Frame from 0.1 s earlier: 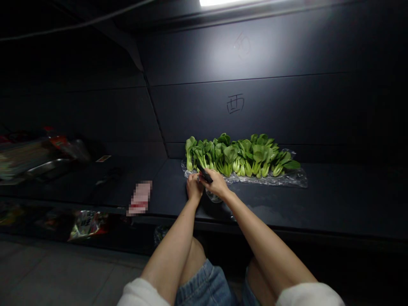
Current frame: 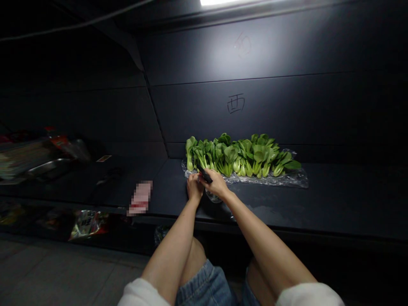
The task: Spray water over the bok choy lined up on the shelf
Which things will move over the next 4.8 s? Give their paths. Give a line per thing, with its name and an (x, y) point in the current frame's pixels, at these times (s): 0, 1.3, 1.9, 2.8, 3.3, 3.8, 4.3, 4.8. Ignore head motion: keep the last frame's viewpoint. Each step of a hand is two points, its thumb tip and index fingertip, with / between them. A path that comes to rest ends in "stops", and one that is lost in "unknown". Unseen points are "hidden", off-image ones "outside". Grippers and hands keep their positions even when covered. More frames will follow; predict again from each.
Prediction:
clear spray bottle with black nozzle: (210, 187) (222, 185) (230, 184) (242, 185) (248, 185) (252, 186) (257, 185) (264, 186)
left hand: (200, 178)/(202, 176) (207, 177)/(208, 172) (212, 177)/(214, 172) (218, 177)/(219, 173) stops
right hand: (199, 178)/(199, 175) (214, 170)/(215, 171) (225, 168)/(224, 169) (239, 167)/(238, 168) (246, 168)/(244, 168) (251, 168)/(249, 167) (257, 167)/(255, 167) (265, 167)/(262, 167)

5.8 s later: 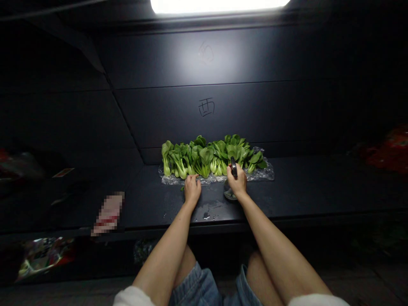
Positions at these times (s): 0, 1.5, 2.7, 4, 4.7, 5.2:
clear spray bottle with black nozzle: (232, 184) (215, 183) (201, 186) (186, 189) (179, 190) (175, 188)
left hand: (197, 180)/(199, 175) (192, 180)/(194, 176) (185, 181)/(187, 176) (169, 184)/(171, 179) (167, 184)/(169, 180) (166, 184)/(168, 180)
right hand: (229, 167)/(228, 168) (211, 167)/(211, 168) (193, 173)/(193, 172) (177, 176)/(178, 173) (171, 178)/(171, 174) (166, 176)/(167, 171)

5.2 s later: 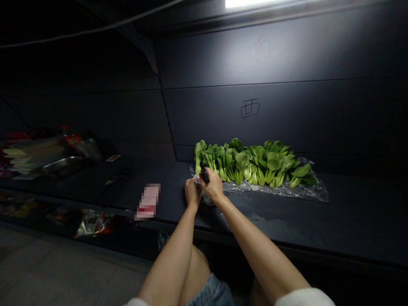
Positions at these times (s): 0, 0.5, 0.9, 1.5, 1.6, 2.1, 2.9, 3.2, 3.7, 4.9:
clear spray bottle with black nozzle: (208, 189) (209, 189) (212, 190) (226, 189) (228, 190) (232, 190) (236, 190) (236, 191) (238, 192) (246, 191)
left hand: (197, 183)/(198, 179) (195, 182)/(197, 178) (195, 182)/(197, 177) (196, 182)/(197, 177) (196, 182)/(198, 177) (205, 181)/(207, 177) (222, 180)/(225, 173) (240, 186)/(234, 170) (245, 175)/(242, 173) (254, 178)/(253, 176)
right hand: (201, 176)/(201, 170) (202, 176)/(203, 172) (205, 176)/(205, 173) (222, 172)/(222, 172) (225, 172)/(224, 172) (230, 173)/(228, 173) (225, 183)/(237, 165) (264, 176)/(256, 166) (276, 176)/(264, 170) (287, 176)/(271, 174)

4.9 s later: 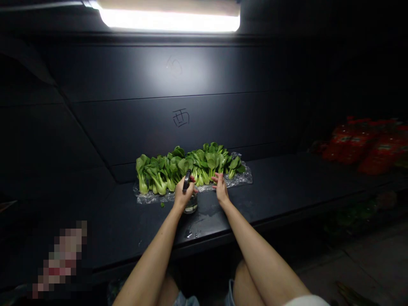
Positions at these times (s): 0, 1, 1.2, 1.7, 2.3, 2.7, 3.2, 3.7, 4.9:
clear spray bottle with black nozzle: (189, 196) (189, 195) (190, 194) (192, 195) (198, 198) (198, 198) (200, 198) (197, 199) (178, 203)
left hand: (194, 182)/(194, 180) (194, 180)/(193, 178) (198, 182)/(191, 173) (198, 187)/(194, 175) (206, 185)/(203, 180) (203, 186)/(203, 181) (207, 186)/(207, 183) (202, 187)/(203, 182) (183, 187)/(182, 183)
right hand: (221, 173)/(213, 173) (219, 173)/(211, 174) (219, 173)/(211, 174) (220, 174)/(211, 174) (224, 174)/(215, 174) (226, 174)/(218, 174) (226, 175)/(218, 174) (225, 174)/(217, 174) (213, 175)/(206, 175)

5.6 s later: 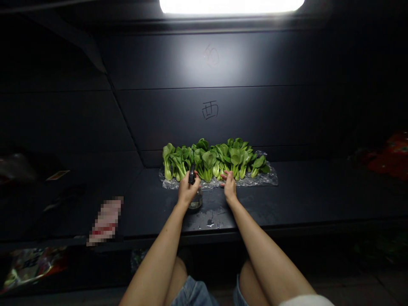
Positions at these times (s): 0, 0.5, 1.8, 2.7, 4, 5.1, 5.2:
clear spray bottle with black nozzle: (194, 193) (189, 192) (173, 193) (170, 194) (189, 196) (199, 194) (200, 194)
left hand: (200, 177)/(197, 175) (194, 175)/(192, 173) (175, 175)/(174, 173) (173, 178)/(172, 176) (198, 180)/(196, 178) (207, 179)/(206, 177) (206, 179)/(207, 178)
right hand: (231, 171)/(222, 171) (225, 172)/(217, 171) (218, 172)/(212, 171) (218, 173)/(212, 171) (230, 172)/(223, 170) (238, 172)/(231, 171) (238, 172)/(231, 171)

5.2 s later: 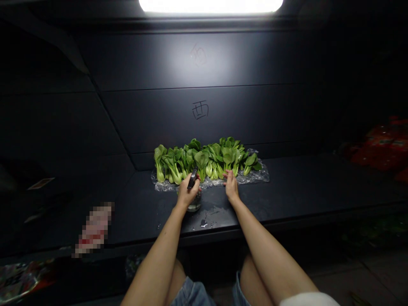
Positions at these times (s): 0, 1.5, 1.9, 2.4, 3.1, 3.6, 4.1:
clear spray bottle with black nozzle: (193, 195) (206, 190) (205, 190) (205, 190) (208, 192) stops
left hand: (199, 179)/(200, 178) (212, 178)/(213, 175) (216, 183)/(213, 172) (211, 182)/(211, 174) (215, 183)/(217, 179) stops
right hand: (231, 171)/(224, 170) (240, 171)/(232, 171) (241, 171)/(233, 172) (242, 171)/(234, 172) (249, 172)/(241, 170) stops

